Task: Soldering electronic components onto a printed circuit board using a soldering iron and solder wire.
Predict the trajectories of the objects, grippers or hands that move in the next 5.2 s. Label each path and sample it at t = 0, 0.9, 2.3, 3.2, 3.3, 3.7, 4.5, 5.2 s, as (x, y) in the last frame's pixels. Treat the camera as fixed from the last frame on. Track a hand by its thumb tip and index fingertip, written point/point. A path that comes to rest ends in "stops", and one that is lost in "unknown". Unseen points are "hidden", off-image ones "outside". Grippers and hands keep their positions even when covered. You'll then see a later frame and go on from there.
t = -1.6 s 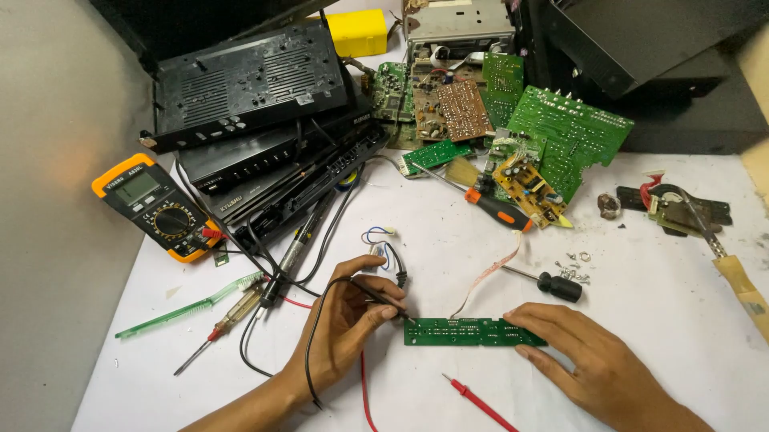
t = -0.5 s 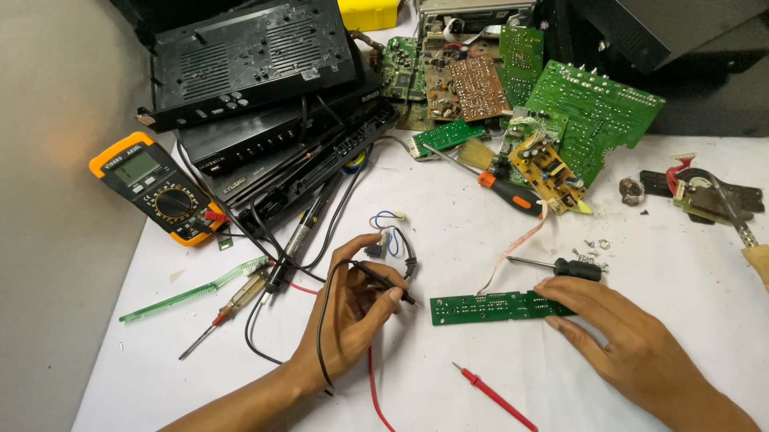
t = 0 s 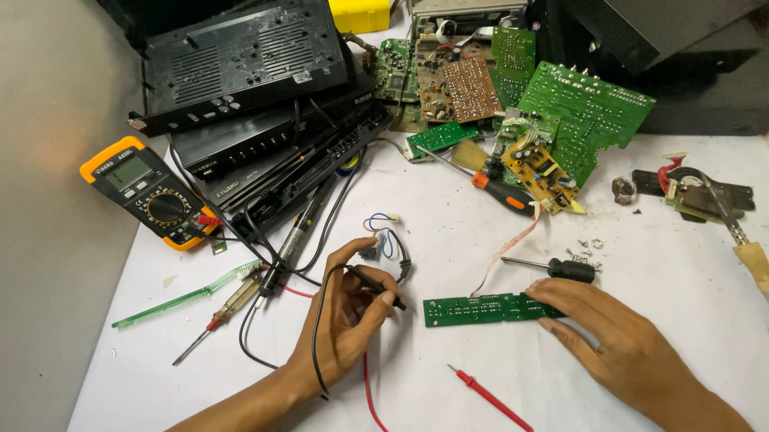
long narrow green circuit board: (493, 310) (492, 309) (478, 316) stops
black multimeter probe: (377, 288) (376, 292) (287, 293) (281, 303) stops
wooden-handled soldering iron: (750, 254) (750, 254) (750, 254) (768, 251) outside (679, 243) (634, 191) (754, 210)
left hand: (388, 294)/(376, 242) (380, 289)/(379, 244) (325, 266)/(336, 249) (319, 271)/(338, 264) (364, 289)/(380, 277) (632, 357)/(623, 311) (687, 222)/(680, 245) (532, 388)/(554, 392)
right hand: (544, 330)/(530, 290) (543, 329)/(532, 293) (535, 338)/(531, 296) outside outside (689, 295)/(710, 267) (641, 376)/(646, 351) outside

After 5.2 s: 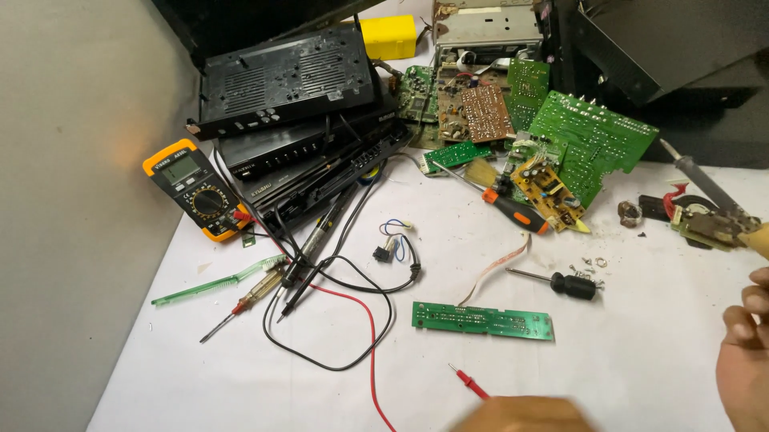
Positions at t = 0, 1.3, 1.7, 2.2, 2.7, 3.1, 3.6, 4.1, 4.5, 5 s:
wooden-handled soldering iron: (757, 239) (647, 283) (654, 282) (642, 281) (613, 274) (613, 275) (602, 283) (600, 288) (593, 296) (589, 303)
translucent green toothbrush: (220, 283) (467, 270) (487, 244) (505, 249) (475, 217) (467, 221) (469, 238) (466, 229) (468, 242) (471, 238)
left hand: (533, 398)/(553, 403) (412, 305)/(472, 251) (455, 271)/(501, 224) (444, 288)/(500, 231) (414, 270)/(469, 206) (414, 268)/(461, 213) (416, 272)/(465, 222) (408, 273)/(464, 219) (411, 273)/(458, 226) (413, 276)/(463, 227)
right hand: outside (688, 290)/(673, 296) (694, 286)/(676, 294) (682, 288)/(668, 296) (645, 302)/(635, 278) (644, 305)/(632, 279) (627, 319)/(623, 298) (616, 324)/(616, 320) (612, 331)/(607, 333) (610, 339)/(599, 340)

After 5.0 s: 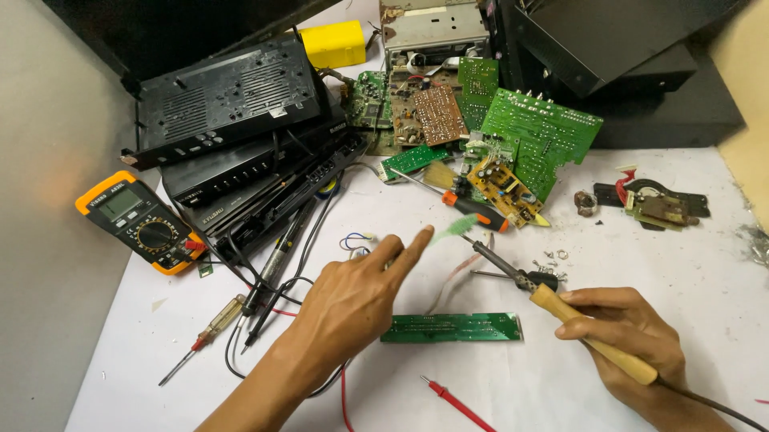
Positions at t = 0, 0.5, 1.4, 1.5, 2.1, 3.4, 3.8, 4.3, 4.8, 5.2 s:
long narrow green circuit board: (451, 328) (451, 328) (453, 328) (453, 327) (426, 315) stops
wooden-handled soldering iron: (546, 298) (563, 283) (600, 316) (596, 323) (590, 324) (570, 334) stops
translucent green toothbrush: (431, 240) (393, 224) (370, 243) stops
left hand: (376, 285)/(421, 231) (351, 263)/(384, 210) (440, 341)/(429, 306) (429, 346)/(426, 314) (402, 328)/(401, 303) stops
right hand: (572, 328)/(561, 332) (587, 319)/(585, 308) (644, 311)/(631, 312) (641, 319)/(631, 320) (622, 319)/(624, 325) (597, 330)/(601, 331) stops

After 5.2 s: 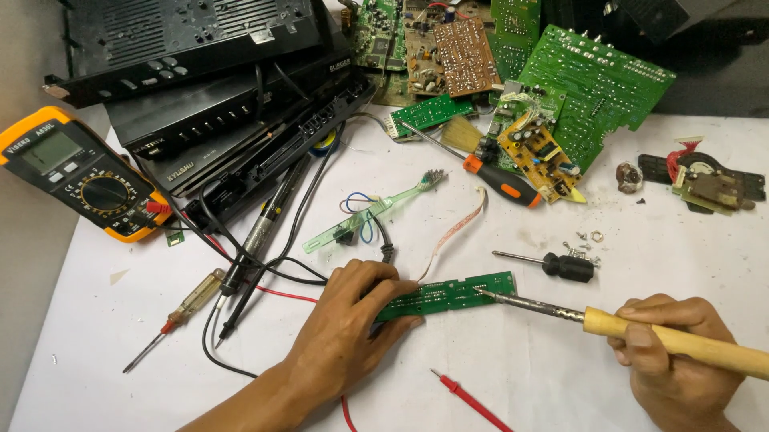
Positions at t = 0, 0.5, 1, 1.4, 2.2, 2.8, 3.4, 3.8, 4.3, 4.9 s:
wooden-handled soldering iron: (597, 322) (596, 322) (599, 320) (596, 319) (605, 314) (630, 307) outside (641, 308) (624, 311) (616, 310)
right hand: (631, 319)/(633, 320) (632, 321)/(632, 320) (636, 322)/(634, 317) (632, 318)/(632, 317) (647, 313)/(644, 314) (684, 305)/(669, 308) outside (694, 301)/(681, 307) (666, 302)/(659, 308) (656, 303)/(652, 307)

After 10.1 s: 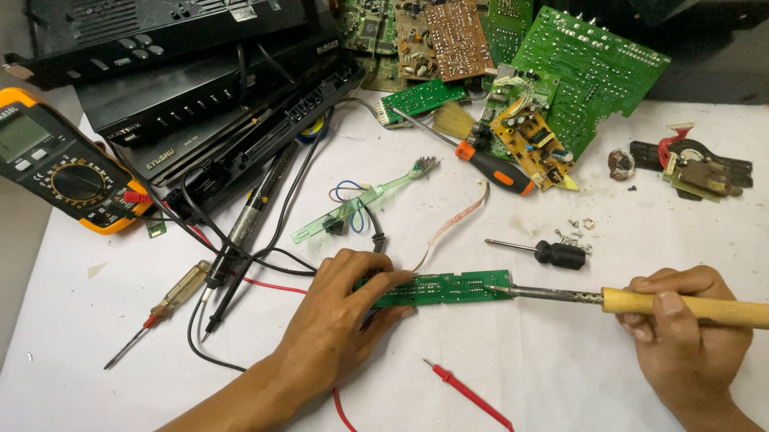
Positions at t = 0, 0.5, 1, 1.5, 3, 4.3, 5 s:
wooden-handled soldering iron: (615, 300) (609, 302) (607, 303) (606, 302) (605, 302) hidden (738, 202)

